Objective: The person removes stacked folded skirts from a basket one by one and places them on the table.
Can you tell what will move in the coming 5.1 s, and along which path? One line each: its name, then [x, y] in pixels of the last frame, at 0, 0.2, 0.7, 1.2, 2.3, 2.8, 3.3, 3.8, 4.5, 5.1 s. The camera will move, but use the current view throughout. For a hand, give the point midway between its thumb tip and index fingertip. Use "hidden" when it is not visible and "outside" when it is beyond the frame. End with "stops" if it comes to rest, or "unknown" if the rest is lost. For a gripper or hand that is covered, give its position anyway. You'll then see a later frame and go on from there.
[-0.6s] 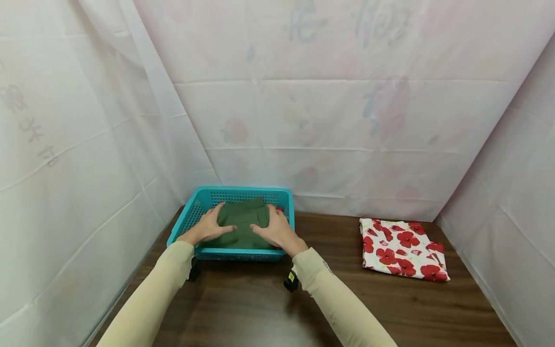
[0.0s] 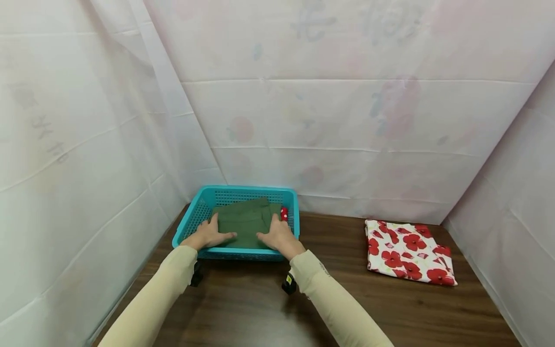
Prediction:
right hand: [257, 224] [258, 225] [259, 224] [254, 223] [250, 224] [247, 229] [246, 225] stops

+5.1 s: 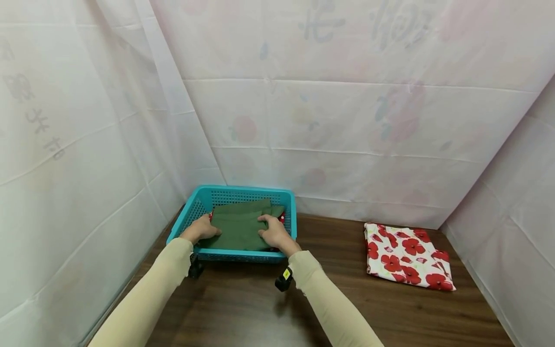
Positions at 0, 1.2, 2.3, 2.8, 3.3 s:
olive green skirt: [240, 226] [243, 225] [245, 224] [248, 218] [260, 217]
left hand: [205, 224] [222, 229] [225, 220] [225, 210] [237, 205]
right hand: [250, 225] [248, 228] [254, 223] [256, 212] [270, 209]

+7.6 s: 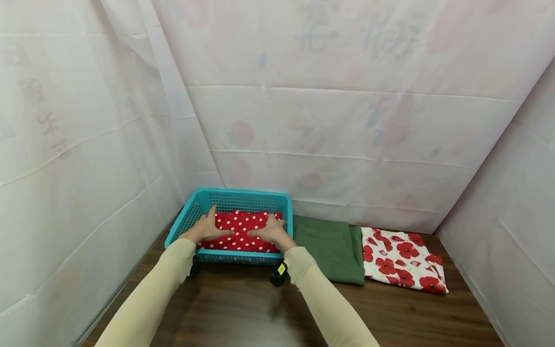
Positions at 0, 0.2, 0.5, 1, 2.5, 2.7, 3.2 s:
red polka dot skirt: [241, 231] [241, 232] [241, 232] [241, 232] [237, 227] [235, 225] [238, 220]
right hand: [252, 224] [253, 226] [256, 226] [251, 234] [251, 219] [251, 216] [259, 213]

